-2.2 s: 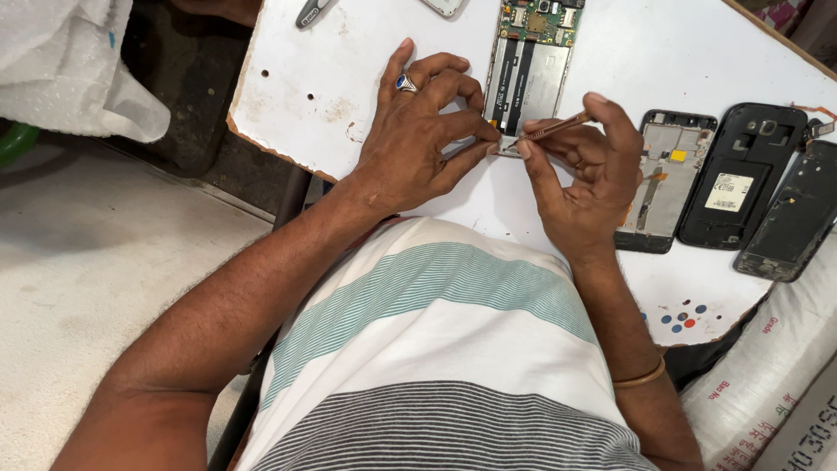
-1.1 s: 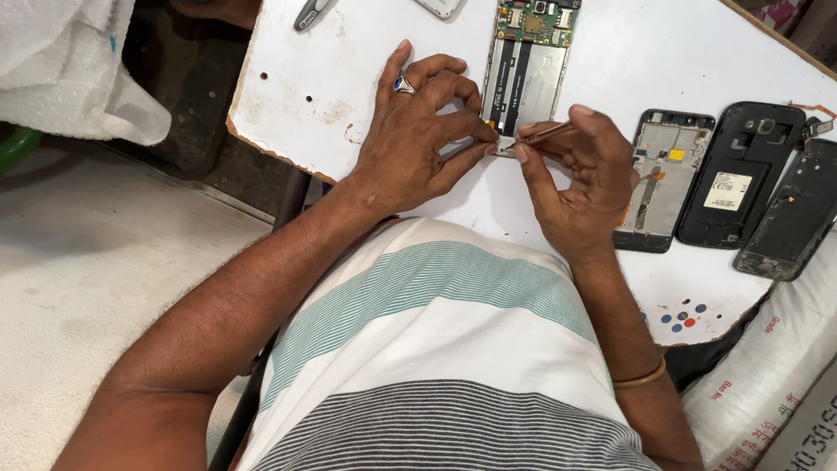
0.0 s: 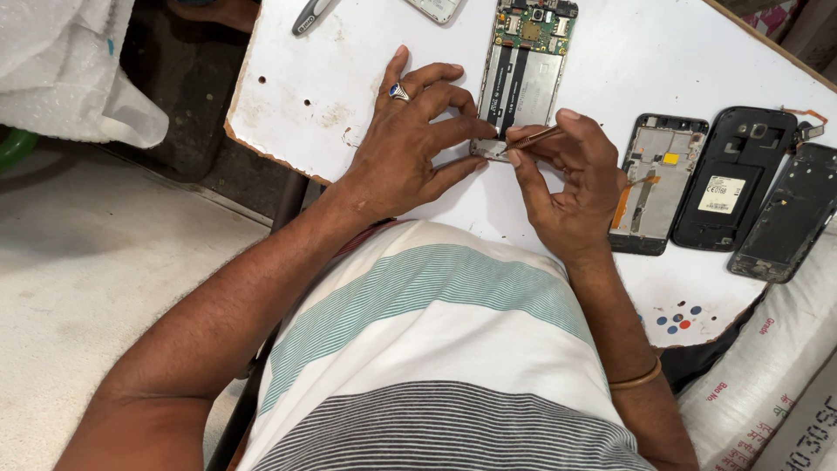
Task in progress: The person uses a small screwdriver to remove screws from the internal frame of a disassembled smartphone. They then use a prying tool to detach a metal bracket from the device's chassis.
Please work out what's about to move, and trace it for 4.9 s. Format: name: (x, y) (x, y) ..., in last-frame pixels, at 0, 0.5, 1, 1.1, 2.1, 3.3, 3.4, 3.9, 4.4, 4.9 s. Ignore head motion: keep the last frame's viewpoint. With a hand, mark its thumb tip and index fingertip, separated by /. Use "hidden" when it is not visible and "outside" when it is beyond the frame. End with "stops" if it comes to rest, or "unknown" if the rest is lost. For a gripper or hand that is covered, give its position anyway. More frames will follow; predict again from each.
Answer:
small copper-colored screwdriver: (535, 137) (531, 138) (528, 141) (528, 140) (530, 143) (559, 137) (575, 136) (579, 136) (569, 135) (566, 141)
left hand: (485, 172)/(486, 145) (485, 169)/(482, 146) (485, 171)/(481, 146) (486, 171)/(481, 146) (486, 172)/(482, 149) (492, 189)/(484, 180) (491, 193)/(478, 186) (490, 174)/(490, 139) (486, 171)/(485, 143) (485, 171)/(486, 147)
right hand: (515, 152)/(563, 116) (509, 153)/(559, 113) (511, 153)/(556, 114) (509, 155)/(553, 117) (511, 157)/(557, 117) (534, 149)/(604, 109) (547, 145)/(625, 107) (549, 147)/(617, 115) (540, 148)/(602, 111) (539, 149)/(600, 115)

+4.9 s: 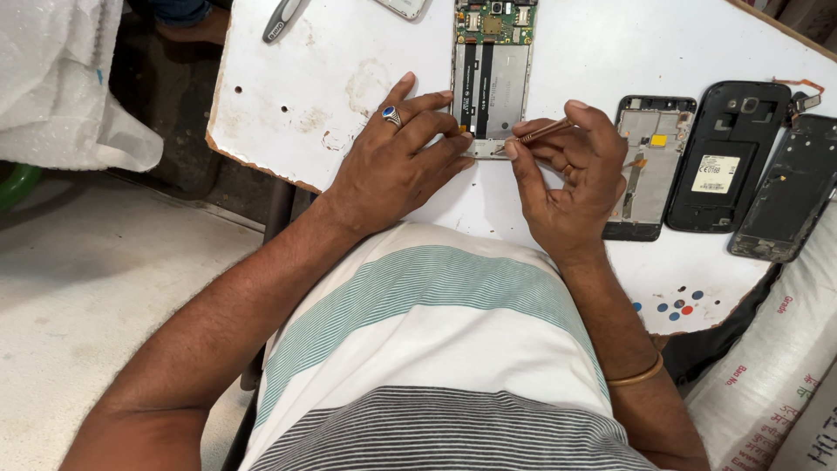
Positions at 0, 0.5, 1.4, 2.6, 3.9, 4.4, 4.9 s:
small copper-colored screwdriver: (541, 133) (574, 117) (540, 134) (503, 152) (511, 145) (503, 152) (533, 132)
right hand: (517, 143)/(571, 105) (542, 126)/(624, 82) (514, 143)/(566, 103) (493, 157)/(511, 138) (498, 156)/(532, 123) (496, 160)/(523, 132) (515, 144)/(571, 102)

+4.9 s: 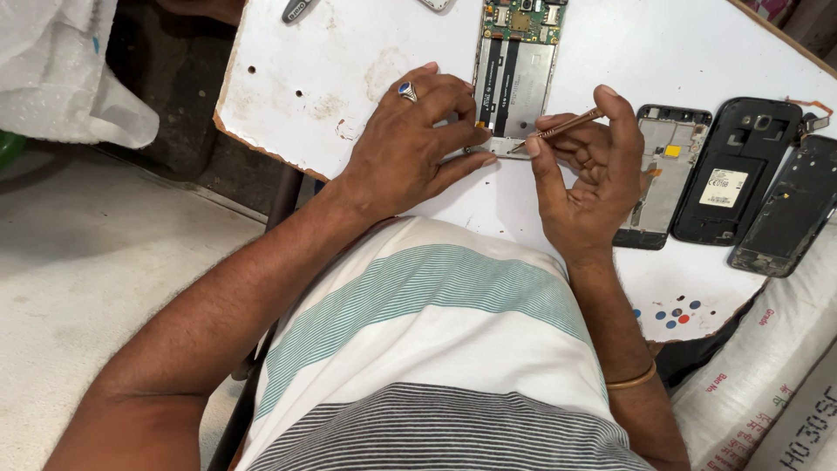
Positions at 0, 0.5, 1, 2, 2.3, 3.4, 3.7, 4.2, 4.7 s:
small copper-colored screwdriver: (560, 128) (582, 121) (552, 141) (545, 147) (539, 148) (606, 89) (543, 201) (567, 193) (571, 194)
opened smartphone with green circuit board: (517, 65) (521, 63) (518, 64) (517, 68) (521, 68) (536, 86) (562, 86) (590, 76) (573, 81)
left hand: (489, 167)/(478, 141) (495, 162)/(486, 139) (493, 163)/(483, 140) (489, 166)/(479, 140) (491, 168)/(480, 142) (491, 186)/(490, 153) (512, 187)/(516, 153) (518, 172)/(516, 141) (519, 190)/(514, 158)
right hand: (538, 140)/(603, 100) (554, 135)/(636, 87) (534, 145)/(589, 111) (524, 148)/(571, 123) (527, 156)/(569, 122) (574, 115)/(559, 114) (561, 122)/(530, 145) (595, 112)/(563, 140) (585, 114)/(552, 142)

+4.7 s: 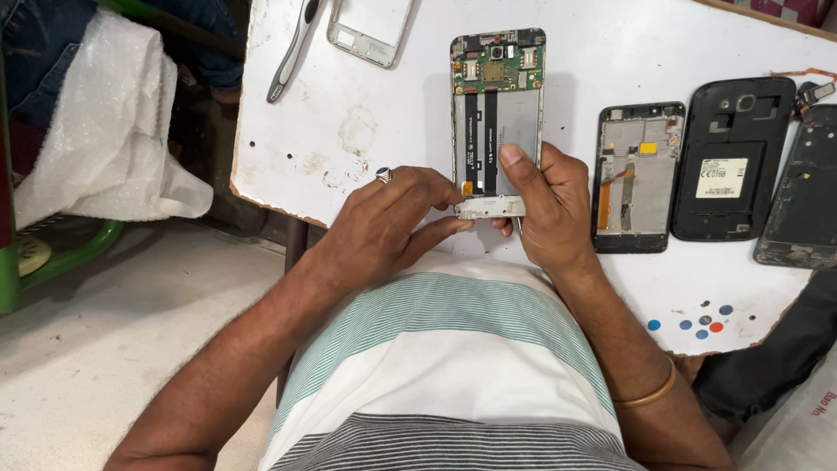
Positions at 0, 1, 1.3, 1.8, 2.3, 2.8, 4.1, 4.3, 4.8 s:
small copper-colored screwdriver: (519, 225) (505, 230) (513, 233) (514, 245) hidden hidden (521, 151) (514, 154) (491, 173)
opened smartphone with green circuit board: (497, 123) (488, 128) (483, 132) (472, 145) (479, 140) (487, 133) (469, 102) stops
left hand: (465, 228)/(452, 201) (454, 230)/(445, 197) (450, 229)/(448, 198) (461, 256)/(464, 207) (452, 250)/(455, 221) (462, 244)/(462, 213) (461, 194)/(453, 171) stops
right hand: (515, 151)/(497, 178) (501, 157)/(485, 183) (509, 157)/(484, 177) (502, 174)/(480, 194) (501, 183)/(480, 194) (517, 172)/(488, 172) (515, 158)/(566, 109) (507, 164)/(547, 118) (490, 175)/(506, 143)

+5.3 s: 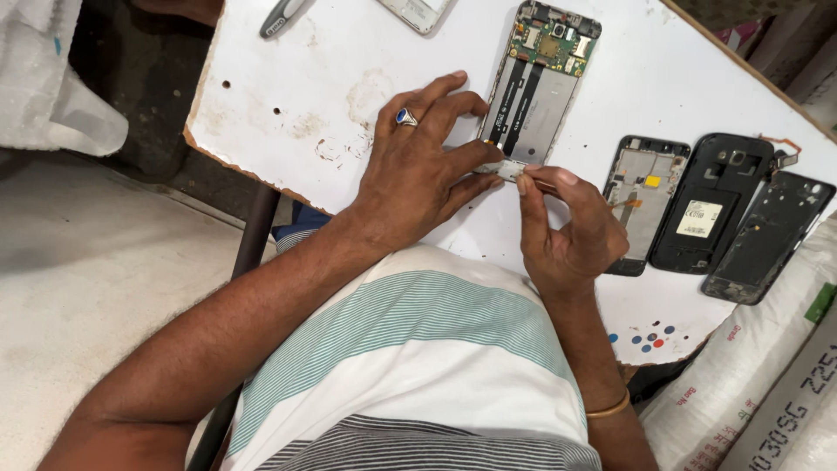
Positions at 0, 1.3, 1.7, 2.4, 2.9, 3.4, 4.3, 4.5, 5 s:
small copper-colored screwdriver: (539, 181) (554, 174) (550, 184) (549, 184) (540, 180) (542, 177) (565, 162) (561, 159) (558, 165)
opened smartphone with green circuit board: (536, 94) (519, 89) (525, 96) (523, 96) (523, 96) (523, 96) (521, 73) (521, 68) (515, 72)
silver-white hollow phone frame: (418, 10) (418, 10) (418, 10) (418, 10) outside (385, 1) stops
left hand: (495, 187)/(490, 162) (493, 190)/(489, 162) (495, 193)/(489, 167) (299, 9)/outside (412, 76)/outside (463, 202)/(471, 156) (484, 177)/(489, 149) (482, 171)/(490, 141) (481, 176)/(483, 147)
right hand: (526, 176)/(563, 166) (533, 175)/(583, 152) (524, 175)/(580, 157) (517, 181)/(573, 165) (511, 182)/(565, 159) (519, 178)/(571, 154) (542, 160)/(593, 131) (539, 156)/(590, 131) (534, 164)/(590, 141)

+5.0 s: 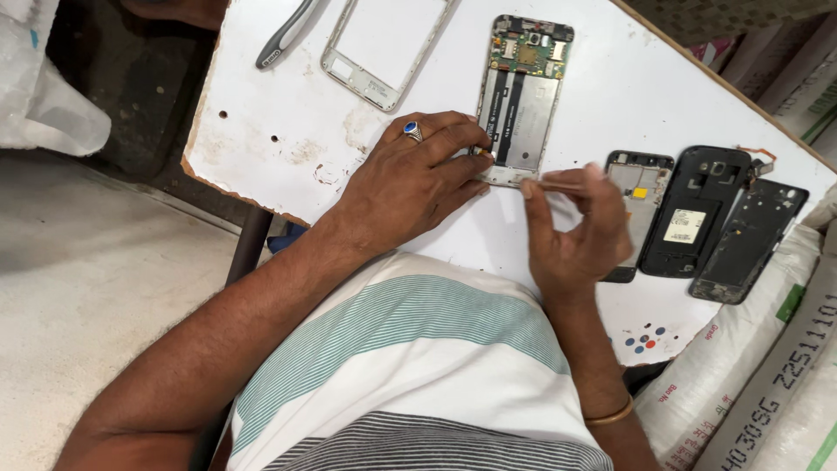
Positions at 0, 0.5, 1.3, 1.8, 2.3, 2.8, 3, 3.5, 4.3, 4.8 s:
small copper-colored screwdriver: (557, 187) (552, 184) (541, 190) (543, 188) (550, 186) (531, 191) (545, 180) (545, 188) (552, 195) (555, 191)
right hand: (533, 184)/(589, 166) (534, 186)/(580, 166) (525, 188)/(561, 166) (527, 186)/(569, 170) (526, 178)/(568, 166) (519, 189)/(547, 176) (524, 182)/(559, 158) (527, 185)/(570, 169) (532, 188)/(579, 175) (526, 188)/(582, 175)

